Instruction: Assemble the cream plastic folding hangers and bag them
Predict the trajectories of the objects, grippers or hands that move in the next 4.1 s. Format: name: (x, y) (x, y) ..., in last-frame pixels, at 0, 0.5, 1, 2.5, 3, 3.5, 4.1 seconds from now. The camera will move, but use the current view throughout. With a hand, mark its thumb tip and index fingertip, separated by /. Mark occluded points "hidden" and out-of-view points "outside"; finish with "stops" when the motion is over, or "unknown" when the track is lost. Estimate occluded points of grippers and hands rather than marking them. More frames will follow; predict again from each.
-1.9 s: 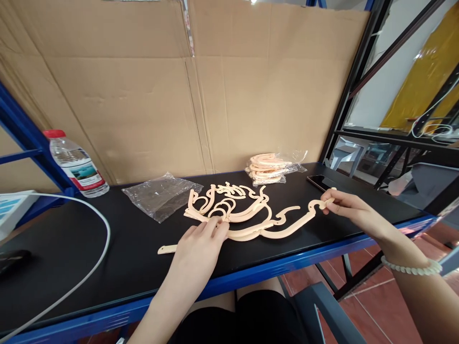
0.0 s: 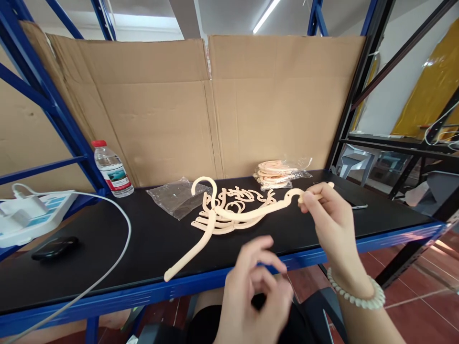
cream plastic folding hanger: (214, 212) (196, 223) (219, 214) (203, 212) (205, 210) (197, 213) (168, 199)
cream hooked hanger end piece: (303, 194) (283, 214) (297, 223) (272, 213) (275, 224) (272, 212) (277, 203)
left hand: (272, 263)/(266, 236) (238, 220)/(240, 224) (257, 221)/(256, 229) (242, 214)/(241, 230) (252, 215)/(244, 231) (248, 215)/(245, 226) (226, 200)/(221, 213)
right hand: (306, 194)/(304, 205) (293, 218)/(298, 199) (286, 223)/(279, 225) (252, 221)/(253, 231) (252, 224)/(246, 221) (254, 219)/(253, 226) (269, 212)/(270, 224)

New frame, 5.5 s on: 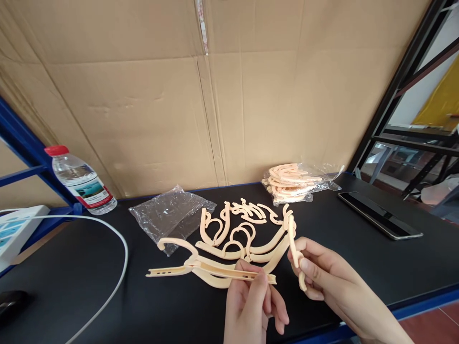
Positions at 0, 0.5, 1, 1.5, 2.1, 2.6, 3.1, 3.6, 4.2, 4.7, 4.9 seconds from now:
cream plastic folding hanger: (196, 263) (196, 263) (197, 261) (199, 260) (198, 258) (202, 251) (200, 250) (202, 250) (201, 253) (196, 257) (192, 259)
cream hooked hanger end piece: (295, 251) (303, 255) (300, 250) (294, 249) (286, 249) (283, 249) (290, 251) (293, 255) (295, 255) (297, 262) (293, 257)
left hand: (269, 261)/(264, 280) (268, 262)/(264, 280) (269, 263)/(268, 292) (269, 265)/(266, 302) (266, 267)/(263, 291) (264, 266)/(268, 284) (265, 266)/(260, 306) (265, 266)/(266, 289) (266, 267)/(266, 293) (264, 265)/(261, 294) (258, 261)/(258, 290)
right hand: (295, 252)/(292, 265) (287, 261)/(284, 266) (279, 266)/(276, 275) (279, 265)/(278, 281) (272, 268)/(273, 287) (268, 266)/(273, 286) (266, 265)/(269, 283) (270, 268)/(275, 290) (271, 273)/(274, 290) (269, 278)/(272, 298) (266, 280)/(264, 286)

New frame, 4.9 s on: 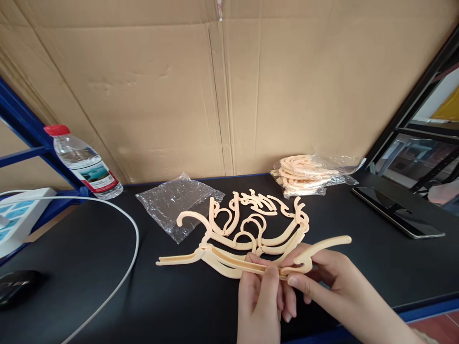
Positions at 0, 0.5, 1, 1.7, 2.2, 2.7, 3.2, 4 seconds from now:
cream plastic folding hanger: (204, 247) (198, 251) (196, 252) (192, 255) stops
cream plastic folding hanger: (224, 230) (224, 230) (224, 230) (224, 234) (216, 227) (221, 214) (219, 206) (228, 223)
cream hooked hanger end piece: (313, 251) (298, 243) (296, 236) (303, 262) (304, 263) (305, 263) (306, 263) (307, 259)
left hand: (277, 255)/(274, 282) (270, 251)/(269, 272) (270, 248)/(269, 269) (259, 247)/(265, 267) (259, 248)/(265, 271) unknown
right hand: (283, 273)/(281, 278) (306, 271)/(278, 253) (269, 196)/(257, 199) (224, 208)/(219, 205) (222, 200)/(225, 205) (232, 186)/(229, 190) (236, 175)/(234, 175) (239, 197)/(227, 196)

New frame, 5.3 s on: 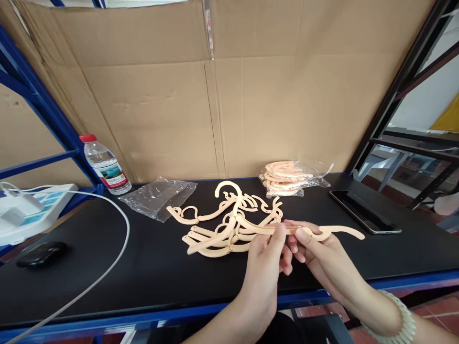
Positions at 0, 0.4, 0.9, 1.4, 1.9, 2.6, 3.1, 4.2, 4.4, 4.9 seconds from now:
cream plastic folding hanger: (237, 218) (263, 207) (282, 174) (287, 178) (288, 180) (286, 183) (282, 189) (277, 202) (269, 209) (268, 205)
cream hooked hanger end piece: (333, 230) (354, 209) (361, 202) (354, 214) (358, 218) (348, 239) (327, 224) (304, 220) (299, 226) (287, 212)
cream hooked hanger end piece: hidden hidden hidden hidden (227, 193) (209, 190) (212, 216) (194, 216) (185, 228) (189, 232)
left hand: (285, 221)/(289, 240) (231, 217)/(231, 210) (248, 181)/(254, 183) (230, 191)/(231, 189) (229, 189)/(231, 187) (203, 182)/(197, 175) (217, 198)/(216, 197) (210, 224)/(207, 226) (208, 226)/(206, 233) (217, 236)/(212, 238)
right hand: (295, 229)/(286, 227) (320, 212)/(310, 214) (275, 186)/(266, 183) (272, 180)/(267, 179) (272, 182)/(266, 181) (265, 186)/(258, 184) (260, 194)/(254, 197) (245, 219)/(243, 212) (241, 225)/(237, 223) (246, 226)/(240, 228)

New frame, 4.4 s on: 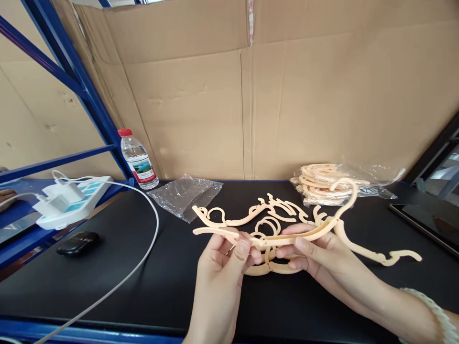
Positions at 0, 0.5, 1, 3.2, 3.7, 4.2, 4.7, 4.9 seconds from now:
cream plastic folding hanger: (335, 221) (334, 215) (333, 214) hidden (379, 235) (374, 236) (369, 234) (368, 231)
cream hooked hanger end piece: (402, 254) (373, 229) (385, 227) hidden (400, 238) (399, 234) (381, 218) (385, 217)
cream hooked hanger end piece: (224, 233) (227, 240) (242, 259) (271, 267) (248, 260) (251, 261) (256, 264) (256, 262)
left hand: (253, 235)/(248, 243) (263, 249)/(257, 251) (280, 258)/(281, 258) (294, 274)/(291, 282) (278, 260)/(275, 264) (281, 262)/(275, 271) (283, 266)/(276, 278) (283, 264)/(276, 275)
right hand: (292, 237)/(284, 233) (299, 239)/(290, 242) (294, 271)/(287, 251) unknown

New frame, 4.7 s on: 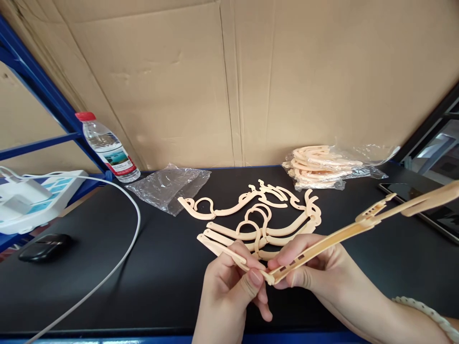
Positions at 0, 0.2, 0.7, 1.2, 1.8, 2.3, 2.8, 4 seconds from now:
cream plastic folding hanger: (366, 223) (364, 219) (362, 224) (319, 254) (292, 268) (279, 245) (265, 242) (218, 252)
cream hooked hanger end piece: (380, 204) (385, 204) (450, 246) (403, 252) (386, 234) hidden hidden (246, 200)
cream hooked hanger end piece: (240, 262) (240, 260) (217, 268) (172, 292) (147, 268) (140, 248) (207, 285) (186, 205)
left hand: (270, 263)/(263, 275) (270, 260)/(263, 272) (260, 260)/(261, 268) (238, 276)/(227, 279) (202, 264)/(181, 245) (190, 257)/(160, 219) (221, 298)/(228, 245) (193, 209)/(196, 203)
right hand: (279, 282)/(284, 266) (277, 279)/(283, 264) (271, 269)/(273, 257) (305, 262)/(286, 246) (392, 258)/(379, 229) (335, 283)/(314, 277) (328, 271)/(308, 266) (247, 205)/(240, 189)

